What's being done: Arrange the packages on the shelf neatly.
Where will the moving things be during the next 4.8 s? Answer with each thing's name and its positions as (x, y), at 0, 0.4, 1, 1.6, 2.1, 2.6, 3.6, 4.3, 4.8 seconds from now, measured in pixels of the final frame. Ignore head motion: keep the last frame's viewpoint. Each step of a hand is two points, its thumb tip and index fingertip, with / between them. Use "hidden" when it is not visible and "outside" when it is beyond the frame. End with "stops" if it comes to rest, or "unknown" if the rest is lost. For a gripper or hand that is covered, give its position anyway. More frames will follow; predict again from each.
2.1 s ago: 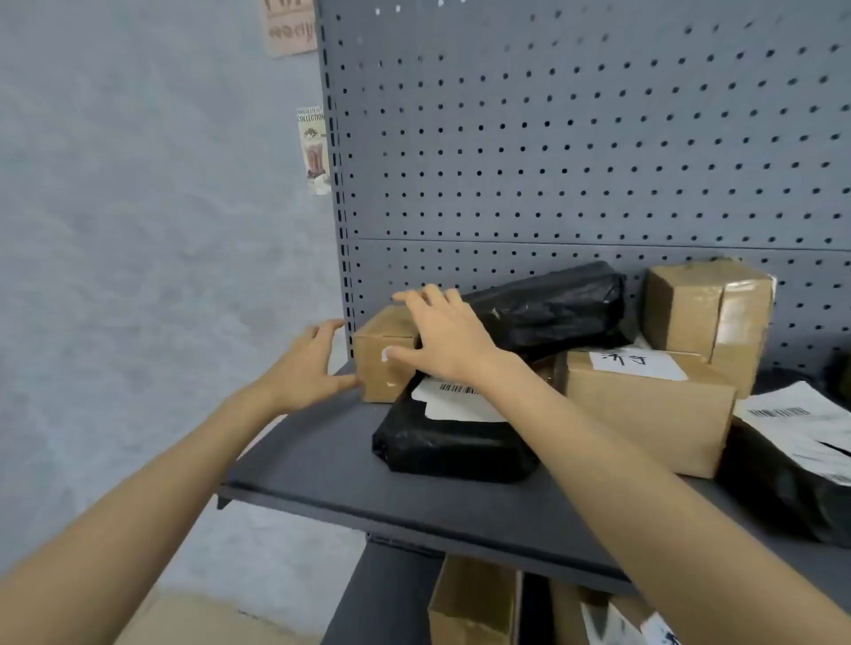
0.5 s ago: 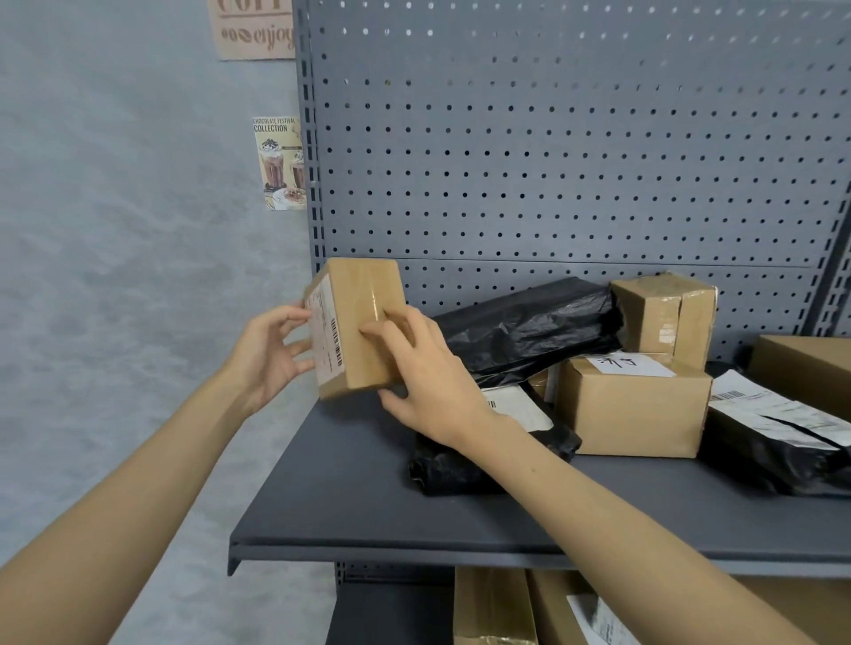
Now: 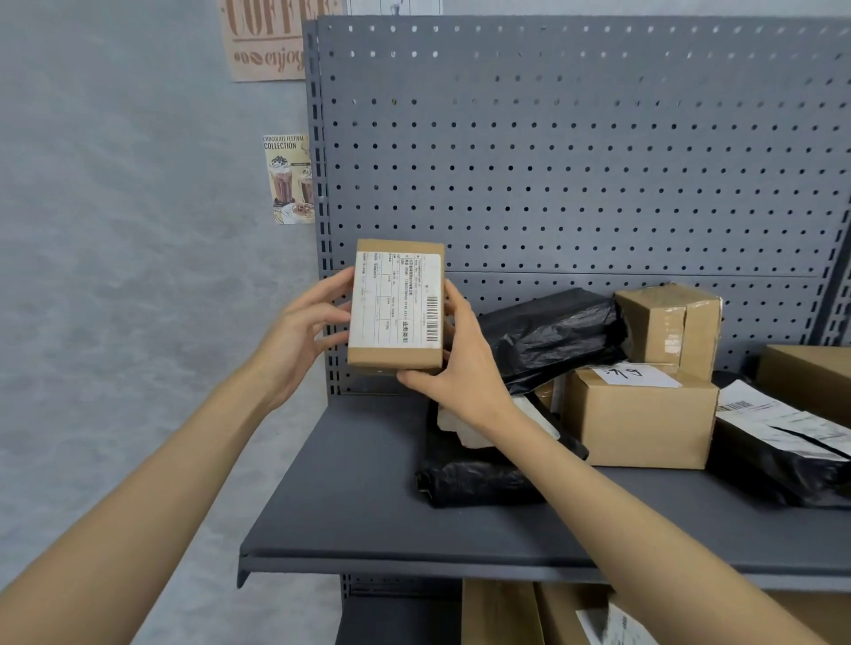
small cardboard box with white label: (398, 305) (374, 317) (335, 390) (362, 380) (370, 379) stops
long black plastic parcel: (545, 339) (545, 339) (545, 339) (545, 339) (525, 344) (518, 345) (490, 282) (446, 313) (332, 403)
left hand: (349, 319)/(363, 268) (330, 328)/(313, 270) (317, 395)/(289, 380) (357, 387)/(320, 359) (445, 365)/(427, 309) (437, 369)/(438, 338) (454, 323)/(437, 273) (403, 314)/(394, 278) (302, 355)/(303, 347)
right hand: (396, 373)/(441, 280) (397, 365)/(409, 291) (397, 369)/(384, 337) (392, 364)/(395, 328) (483, 367)/(460, 314) (530, 368)/(498, 312) (532, 252)/(537, 237) (479, 283)/(468, 281) (376, 351)/(393, 343)

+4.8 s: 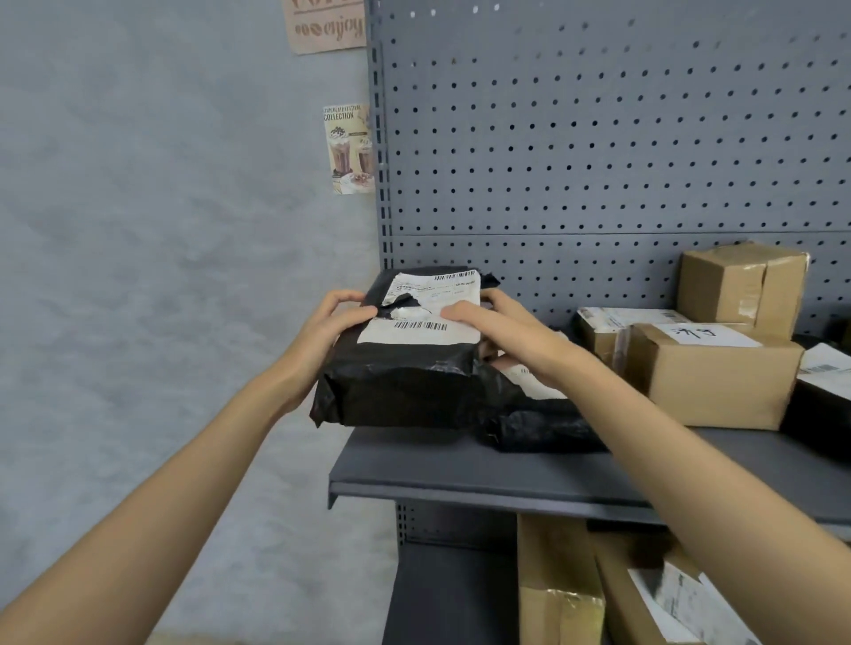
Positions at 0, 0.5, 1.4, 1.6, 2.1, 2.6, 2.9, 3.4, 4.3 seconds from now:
long black plastic parcel: (410, 348) (411, 414) (399, 416) stops
black plastic parcel with large label: (543, 410) (543, 410) (558, 396) (559, 392) (613, 344) (681, 309) (652, 280) (558, 392) (575, 379)
left hand: (373, 311)/(373, 304) (387, 371)/(379, 361) (546, 385)/(515, 334) (579, 388)/(532, 350) (583, 418)/(556, 342) (605, 419)/(564, 309) (577, 372)/(532, 288) (517, 388)/(510, 333) (693, 339)/(672, 348)
right hand: (443, 306)/(456, 301) (441, 365)/(455, 369) (556, 384)/(589, 363) (567, 387)/(593, 358) (623, 414)/(648, 318) (677, 435)/(724, 309) (670, 412)/(710, 288) (590, 417)/(597, 352) (744, 334)/(744, 339)

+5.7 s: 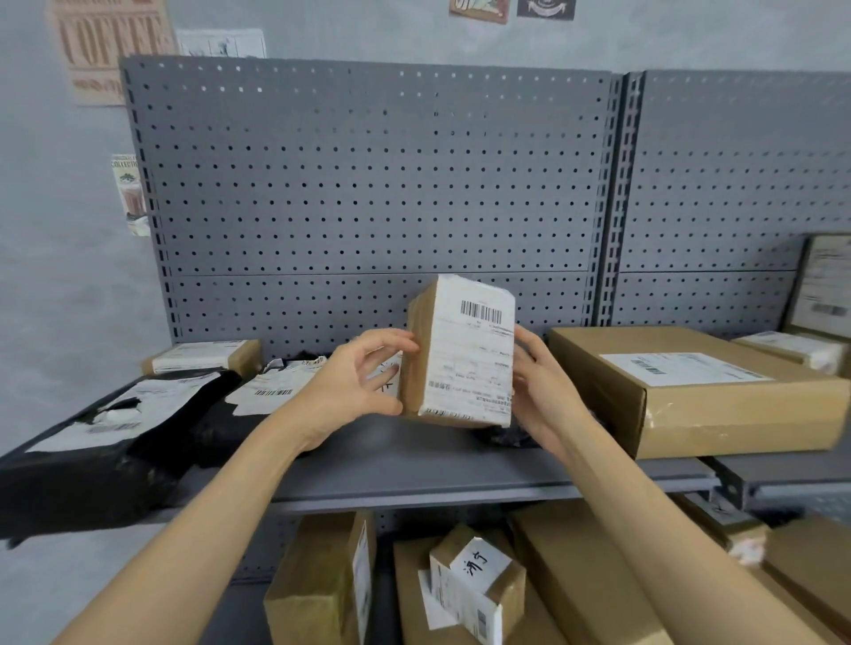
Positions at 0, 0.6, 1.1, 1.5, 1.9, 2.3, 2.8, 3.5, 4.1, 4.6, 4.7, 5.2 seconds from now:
oblong cardboard box with handwritten sticker: (459, 351) (385, 417) (370, 416) stops
small box covered by shipping label: (388, 345) (388, 345) (389, 349) (389, 351) (393, 335) (390, 308) (375, 270) (403, 282) (375, 310) (369, 345) (370, 345) (399, 347)
small taped cardboard box: (458, 320) (458, 320) (458, 320) (458, 320) (458, 320) (458, 320) (458, 320) (458, 320) (458, 320) (458, 320) (458, 320) (475, 324)
left hand: (401, 414)/(416, 355) (366, 364)/(381, 383) (355, 350)/(338, 333) (376, 359)/(367, 348) (371, 359)/(366, 326) (344, 334)/(341, 291) (322, 268)/(346, 213) (367, 280)/(374, 264) (354, 326)/(363, 308) (354, 361)/(350, 368) (359, 357)/(351, 364) (469, 301)/(470, 274)
right hand: (498, 352)/(492, 325) (415, 369)/(397, 387) (414, 346)/(426, 349) (394, 357)/(437, 355) (394, 358)/(438, 333) (398, 348)/(429, 303) (380, 338)/(438, 274) (425, 313)/(439, 306) (411, 351)/(412, 339) (404, 358)/(389, 383) (410, 348)/(396, 368) (477, 355)/(503, 340)

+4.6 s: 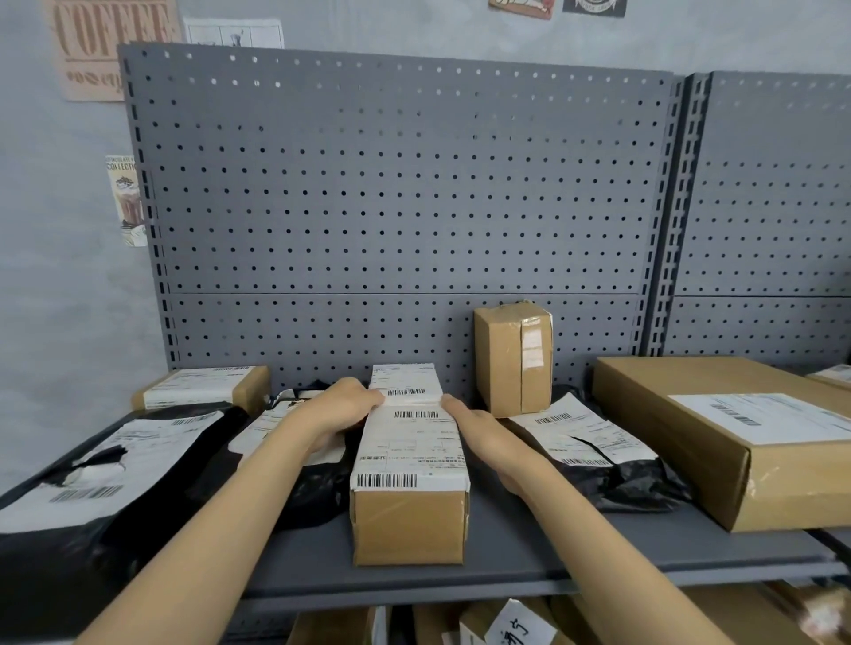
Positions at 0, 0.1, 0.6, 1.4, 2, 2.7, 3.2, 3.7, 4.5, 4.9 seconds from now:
small taped cardboard box: (513, 358) (513, 358) (529, 359) (496, 366) (543, 329) (575, 358) (497, 394) (483, 403) (469, 408) (469, 408)
small crumpled black parcel with split label: (598, 455) (598, 455) (598, 455) (598, 455) (598, 455) (598, 455) (598, 455) (598, 455) (616, 439) (640, 418)
left hand: (381, 398)/(376, 406) (386, 393)/(376, 401) (521, 332)/(517, 298) (480, 345)/(450, 342) (515, 382)/(460, 304) (553, 384)/(524, 388) (507, 396)/(479, 405) (501, 401)/(485, 418) (588, 421)/(589, 431) (610, 410)/(599, 403)
right hand: (440, 396)/(421, 425) (447, 384)/(430, 407) (522, 391)/(547, 372) (491, 398)/(513, 356) (579, 362)/(598, 300) (603, 371)/(608, 333) (510, 389)/(508, 365) (508, 419)/(505, 402) (599, 434)/(608, 415) (639, 409)/(652, 385)

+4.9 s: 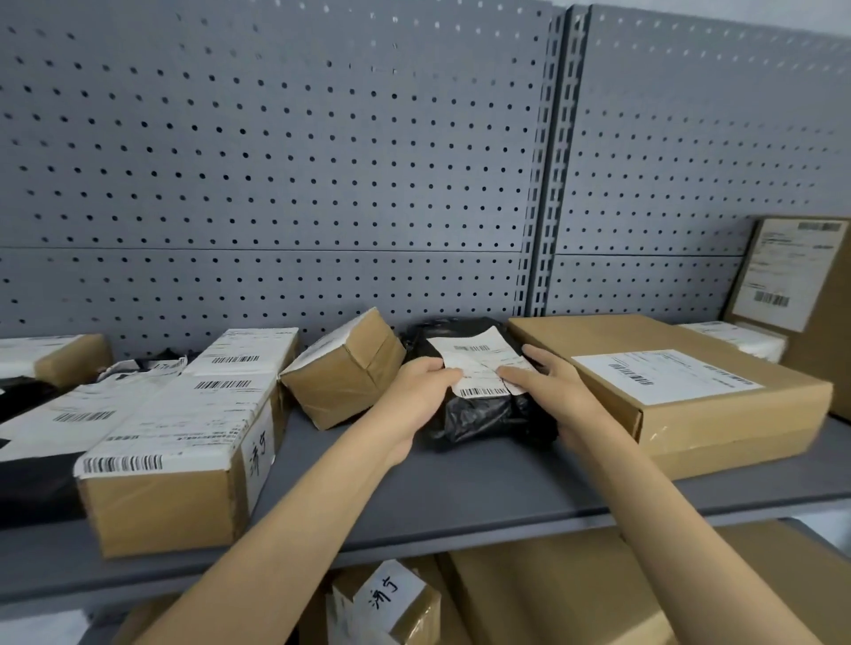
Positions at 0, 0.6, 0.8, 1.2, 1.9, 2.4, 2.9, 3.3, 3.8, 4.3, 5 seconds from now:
small crumpled black parcel with split label: (479, 379) (477, 368) (468, 366) (440, 365) (441, 393) (445, 396) (425, 390) stops
large flat cardboard box: (668, 390) (668, 390) (668, 390) (668, 390) (668, 390) (668, 390) (745, 402) (814, 412) outside outside (746, 348)
left hand: (460, 372)/(459, 365) (451, 370)/(457, 367) (433, 362)/(443, 361) (407, 356)/(416, 353) (413, 367)/(419, 387) (451, 363)/(428, 354) (602, 360)/(578, 361) (633, 382)/(634, 375) (656, 409)/(612, 316) (658, 367)/(713, 258) (631, 329)/(623, 302)
right hand: (496, 370)/(520, 345) (510, 370)/(514, 341) (512, 372)/(509, 342) (505, 388)/(484, 343) (478, 392)/(453, 377) (474, 362)/(476, 340) (698, 339)/(698, 324) (731, 361)/(715, 325) (838, 353)/outside (800, 373)/(822, 299) (841, 315)/(796, 279)

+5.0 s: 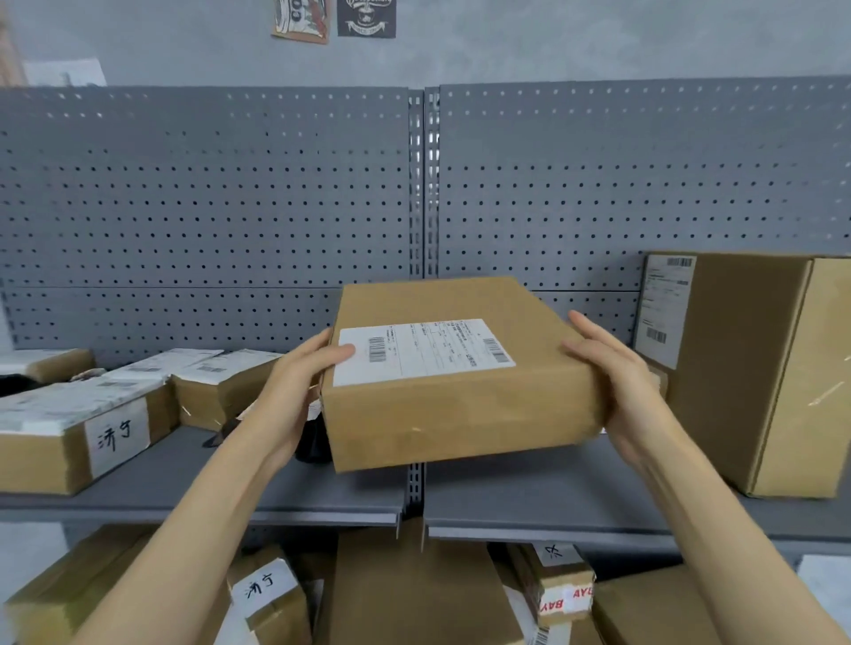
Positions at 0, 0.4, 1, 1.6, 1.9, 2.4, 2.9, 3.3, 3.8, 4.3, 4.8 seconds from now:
large flat cardboard box: (459, 370) (462, 407) (449, 418) stops
small cardboard box with label and handwriting: (629, 381) (629, 381) (629, 381) (612, 395) (595, 392) (606, 340) (590, 383) (593, 377) (592, 383) (599, 386) (599, 386)
left hand: (355, 349)/(367, 328) (371, 371)/(369, 360) (368, 365)/(362, 335) (653, 359)/(587, 331) (599, 379)/(569, 383) (591, 360)/(573, 339) (576, 411)/(551, 381) (577, 396)/(559, 377) (587, 379)/(545, 377) (645, 348)/(627, 347) (715, 363)/(681, 343)
right hand: (562, 343)/(558, 311) (549, 369)/(549, 348) (551, 377)/(559, 360) (624, 392)/(663, 369) (617, 388)/(664, 374) (645, 379)/(676, 365) (633, 412)/(638, 387) (624, 404)/(626, 374) (614, 394)/(622, 370) (753, 296)/(794, 219) (766, 396)/outside

